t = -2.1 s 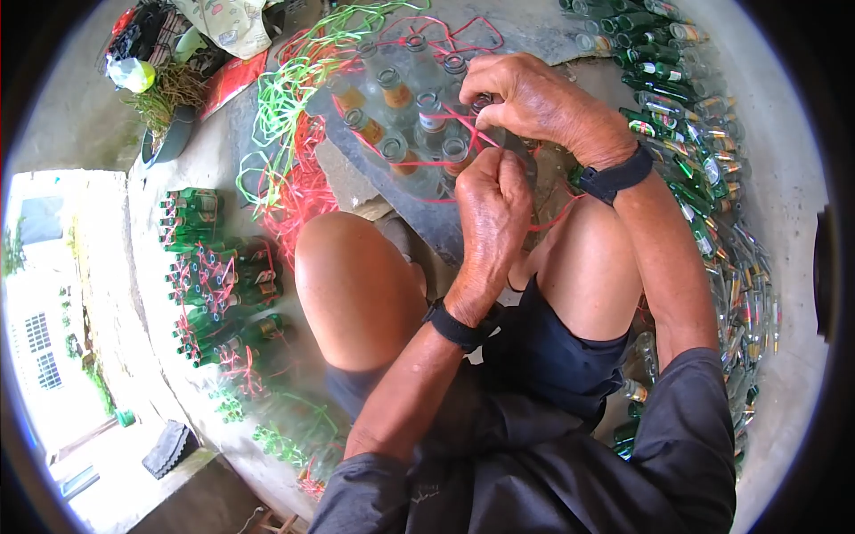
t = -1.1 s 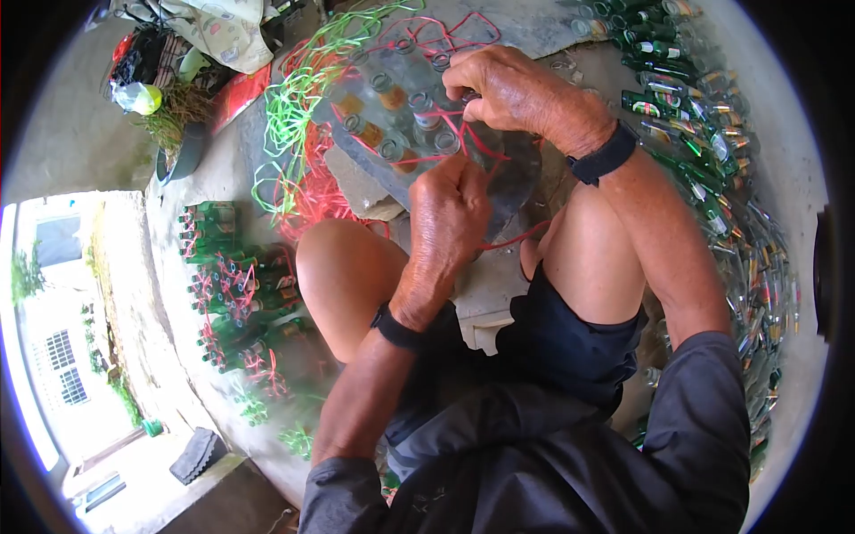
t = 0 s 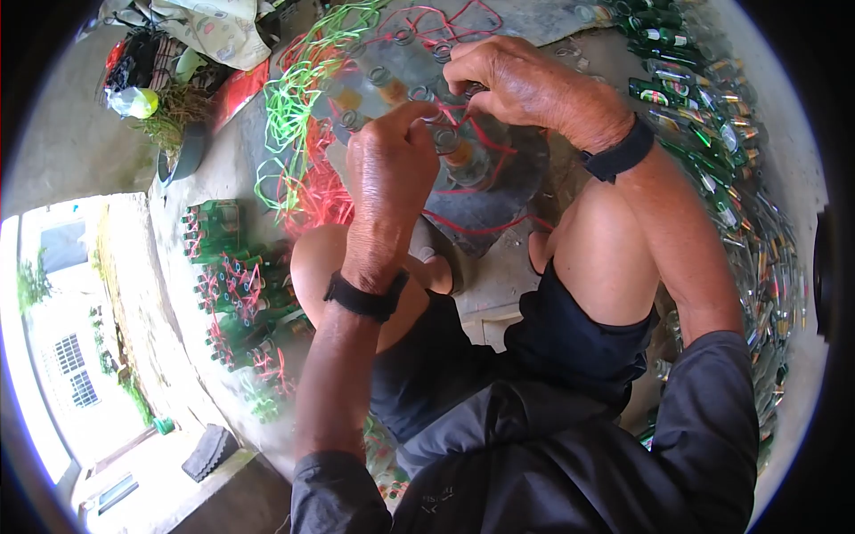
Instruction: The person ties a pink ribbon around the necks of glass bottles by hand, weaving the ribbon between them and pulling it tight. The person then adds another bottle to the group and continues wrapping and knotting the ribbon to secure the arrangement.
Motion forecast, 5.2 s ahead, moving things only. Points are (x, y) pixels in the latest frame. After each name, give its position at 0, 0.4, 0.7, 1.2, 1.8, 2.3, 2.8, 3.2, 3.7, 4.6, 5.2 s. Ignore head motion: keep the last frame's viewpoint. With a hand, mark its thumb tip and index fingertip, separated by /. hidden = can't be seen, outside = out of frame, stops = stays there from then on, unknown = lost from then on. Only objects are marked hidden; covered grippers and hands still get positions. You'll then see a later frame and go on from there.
pink ribbon: (452, 121) (444, 115) (444, 113) (446, 115) (439, 115) (433, 113) (433, 114) (435, 152) stops
left hand: (415, 120)/(427, 112) (419, 132)/(433, 120) (421, 130)/(433, 122) (425, 118)/(426, 116) (421, 127)/(415, 128) (424, 145)/(418, 151) (423, 154)/(426, 145) (424, 167)/(425, 158) (440, 170)/(440, 159) (430, 157)/(441, 157) (426, 152)/(440, 162)
right hand: (475, 103)/(463, 83) (464, 109)/(469, 86) (458, 110)/(469, 86) (465, 111)/(469, 84) (444, 118)/(469, 85) (455, 118)/(473, 91) (459, 123)/(470, 96) (455, 119)/(475, 94) (457, 127)/(473, 102) (440, 116)/(418, 120) (473, 127)/(436, 154)

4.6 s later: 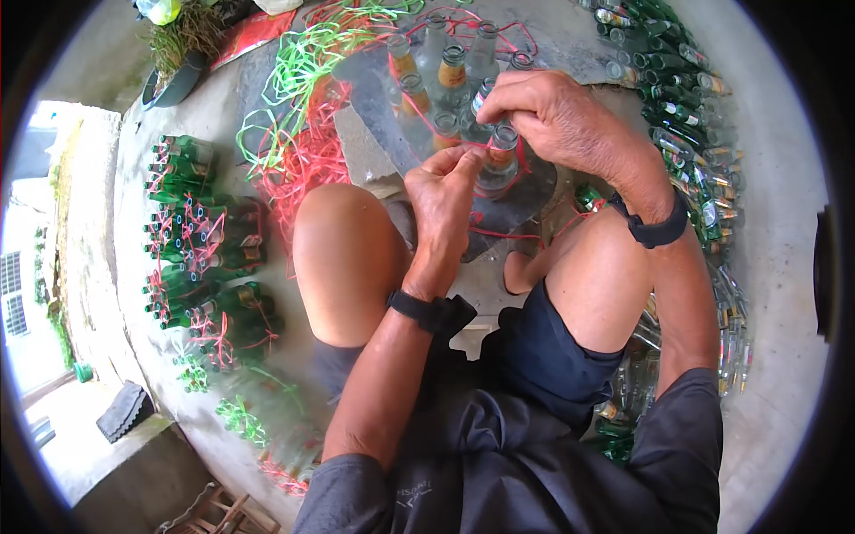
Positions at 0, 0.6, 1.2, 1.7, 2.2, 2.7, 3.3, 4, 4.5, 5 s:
pink ribbon: (489, 148) (478, 145) (469, 141) (478, 136) (494, 123) (499, 116) (494, 113) (490, 116) (492, 120) (488, 124)
right hand: (514, 113)/(491, 109) (536, 136)/(485, 148) (508, 144)/(498, 140) (504, 125)/(499, 119) (522, 96)/(525, 84) (510, 78)/(525, 72) (496, 68)/(499, 61) (489, 74)/(491, 77) (496, 78)/(494, 87) (500, 78)/(501, 71)

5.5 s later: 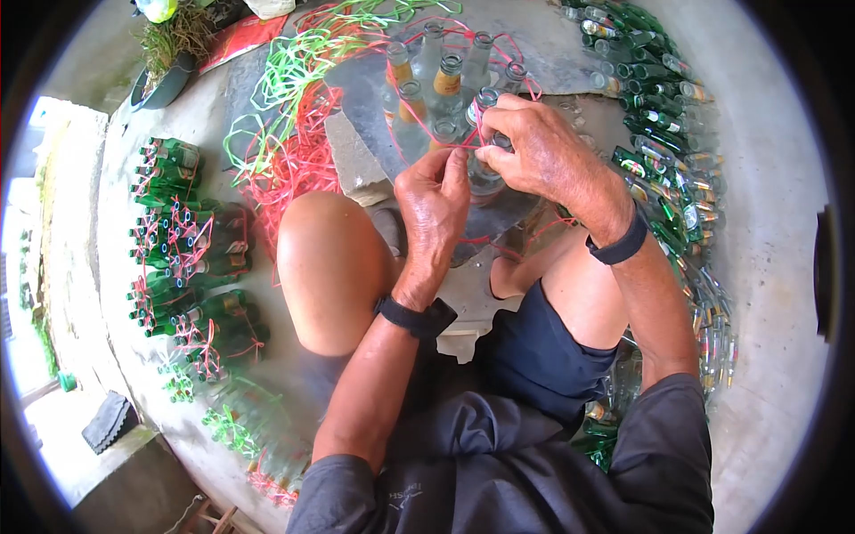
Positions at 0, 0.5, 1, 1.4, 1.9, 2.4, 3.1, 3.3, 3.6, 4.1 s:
left hand: (459, 151)/(462, 158) (453, 153)/(451, 160) (448, 153)/(445, 166) (451, 153)/(445, 156) (472, 133)/(452, 137) (456, 106)/(447, 100) (445, 110)/(437, 107) (445, 110)/(445, 113) (446, 109)/(443, 110) (430, 114)/(427, 110)

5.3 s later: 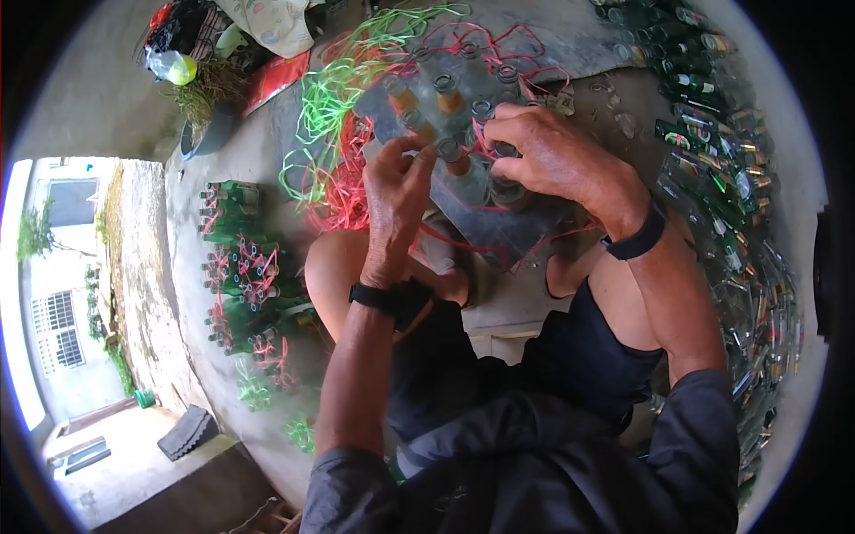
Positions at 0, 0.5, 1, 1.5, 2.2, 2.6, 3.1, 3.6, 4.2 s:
pink ribbon: (470, 147) (468, 149) (448, 155) (447, 149) (446, 139) (448, 138) (457, 130) (466, 123) (467, 122)
left hand: (431, 148)/(425, 143) (429, 151)/(432, 154) (432, 147)/(436, 153) (440, 143)/(441, 155) (445, 136)/(447, 154) (445, 130)/(455, 149) (444, 129)/(456, 146) stops
right hand: (504, 166)/(500, 143) (506, 163)/(501, 142) (468, 111)/(455, 110) (465, 133)/(445, 140) (469, 122)/(462, 113) (466, 124)/(465, 113) (481, 112)/(494, 100) (494, 94)/(495, 91) (487, 87)/(487, 89)

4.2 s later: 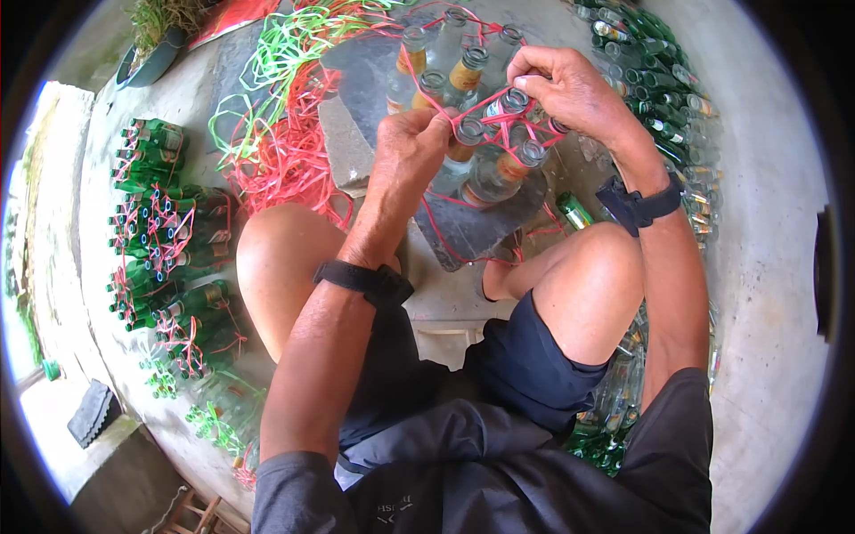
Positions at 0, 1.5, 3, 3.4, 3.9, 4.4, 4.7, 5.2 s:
pink ribbon: (481, 108) (474, 115) (503, 137) (501, 136) (494, 129) stops
left hand: (451, 111)/(459, 126) (425, 113)/(422, 115) (466, 153)/(463, 152) (466, 134)/(458, 141) (462, 123)/(460, 114) (471, 108)/(458, 106) (479, 107)/(458, 99) (473, 111)/(458, 103)
right hand: (519, 81)/(517, 82) (514, 166)/(519, 145) (579, 157)/(579, 136) (514, 216)/(531, 192) (486, 164)/(510, 150) (481, 158)/(509, 148) (480, 163)/(511, 151) (488, 161)/(514, 147)

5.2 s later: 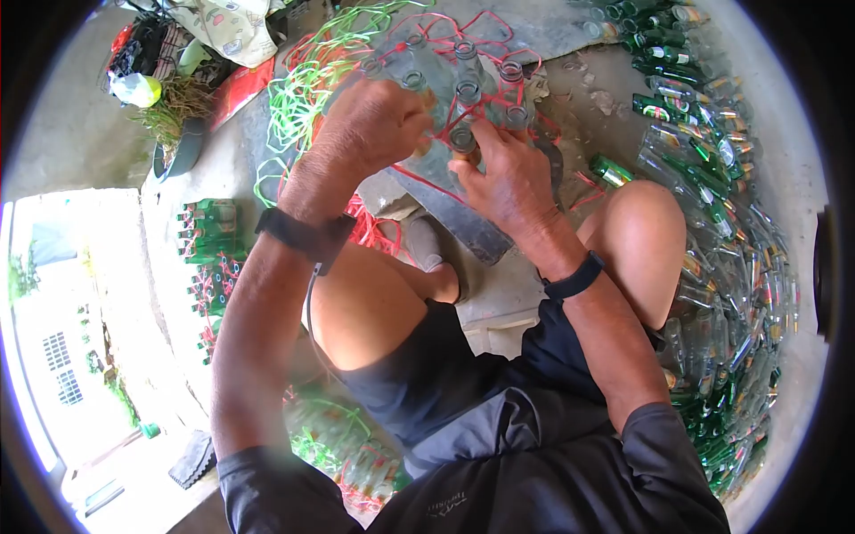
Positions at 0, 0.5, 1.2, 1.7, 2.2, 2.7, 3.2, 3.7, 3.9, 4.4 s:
pink ribbon: (449, 125) (453, 130) (451, 129) (451, 127) (453, 126) (469, 124) (469, 123) (463, 123) stops
left hand: (426, 123)/(414, 120) (433, 120)/(426, 120) (427, 133)/(419, 114) (425, 142)/(414, 119) (430, 139)/(415, 118) (453, 147)/(435, 133) (445, 138)/(436, 125) (439, 116)/(434, 118) (432, 113)/(424, 112) (416, 120)/(423, 121)
right hand: (461, 159)/(477, 137) (478, 143)/(487, 122) (473, 147)/(484, 126) (481, 143)/(488, 130) (472, 146)/(477, 110) (492, 131)/(495, 105) (493, 133)/(496, 109) (491, 137)/(494, 113) stops

